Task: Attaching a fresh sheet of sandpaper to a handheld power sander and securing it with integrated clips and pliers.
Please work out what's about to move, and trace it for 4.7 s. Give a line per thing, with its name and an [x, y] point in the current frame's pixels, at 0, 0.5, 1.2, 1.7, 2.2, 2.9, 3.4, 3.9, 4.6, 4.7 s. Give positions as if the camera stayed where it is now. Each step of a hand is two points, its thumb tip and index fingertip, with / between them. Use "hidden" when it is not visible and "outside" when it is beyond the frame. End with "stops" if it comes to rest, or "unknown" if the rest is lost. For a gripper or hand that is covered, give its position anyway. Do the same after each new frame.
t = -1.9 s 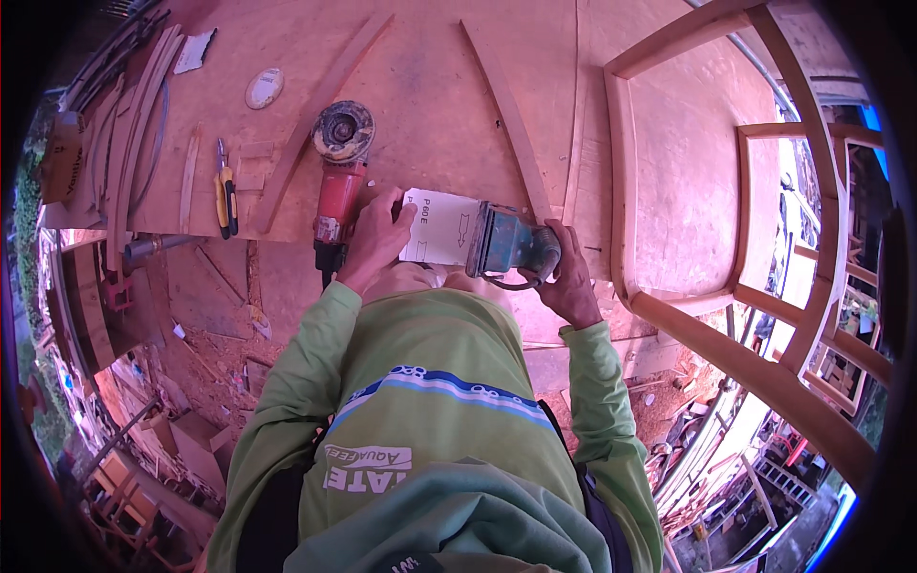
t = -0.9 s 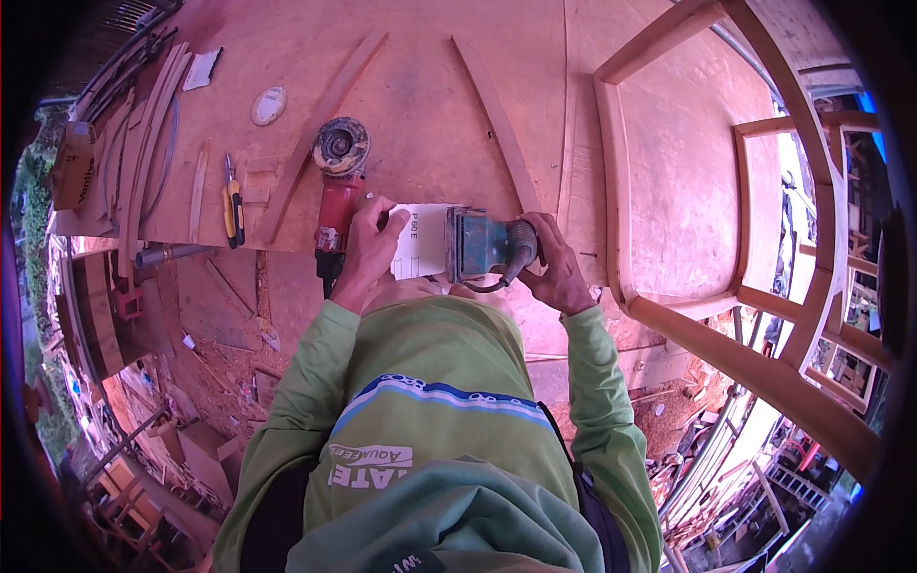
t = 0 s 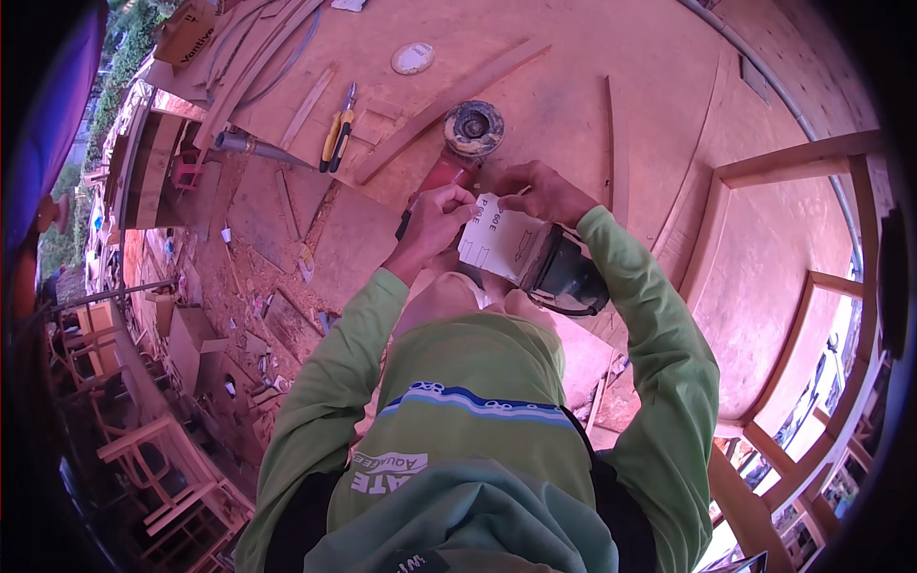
yellow-and-black pliers: [341, 126] [341, 126] [341, 126] [341, 126] [346, 119] [370, 211] [415, 269] [412, 319] [406, 297] [400, 295]
left hand: [476, 209]/[475, 205] [463, 191]/[455, 191] [477, 201]/[468, 204] [448, 176]/[442, 182] [350, 144]/[327, 131] [379, 231]/[400, 220] [409, 296]/[428, 277] [406, 332]/[427, 335] [427, 322]/[420, 314] [416, 313]/[419, 316]
right hand: [502, 196]/[497, 185] [480, 203]/[476, 201] [484, 209]/[483, 209] [484, 204]/[483, 203] [484, 219]/[480, 215] [474, 253]/[465, 253] [449, 286]/[439, 275] [439, 309]/[419, 297] [462, 278]/[448, 272] [476, 264]/[455, 260]

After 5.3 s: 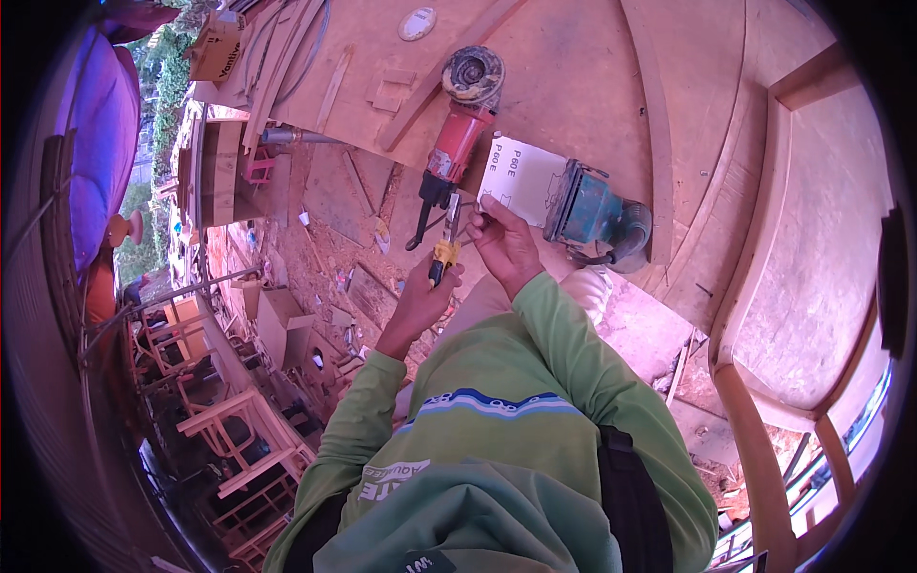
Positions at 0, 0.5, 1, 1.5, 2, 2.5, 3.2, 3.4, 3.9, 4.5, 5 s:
yellow-and-black pliers: [446, 246] [460, 244] [451, 249] [453, 246] [451, 247] [438, 239] [460, 242] [464, 237] stops
left hand: [455, 269]/[454, 259] [464, 264]/[466, 254] [455, 270]/[444, 262] [456, 267]/[442, 256] [451, 268]/[436, 258] [430, 265]/[421, 255] [467, 266]/[458, 248] [469, 262]/[459, 242] [474, 256]/[461, 250] [470, 259]/[457, 252] [461, 254]/[449, 251]

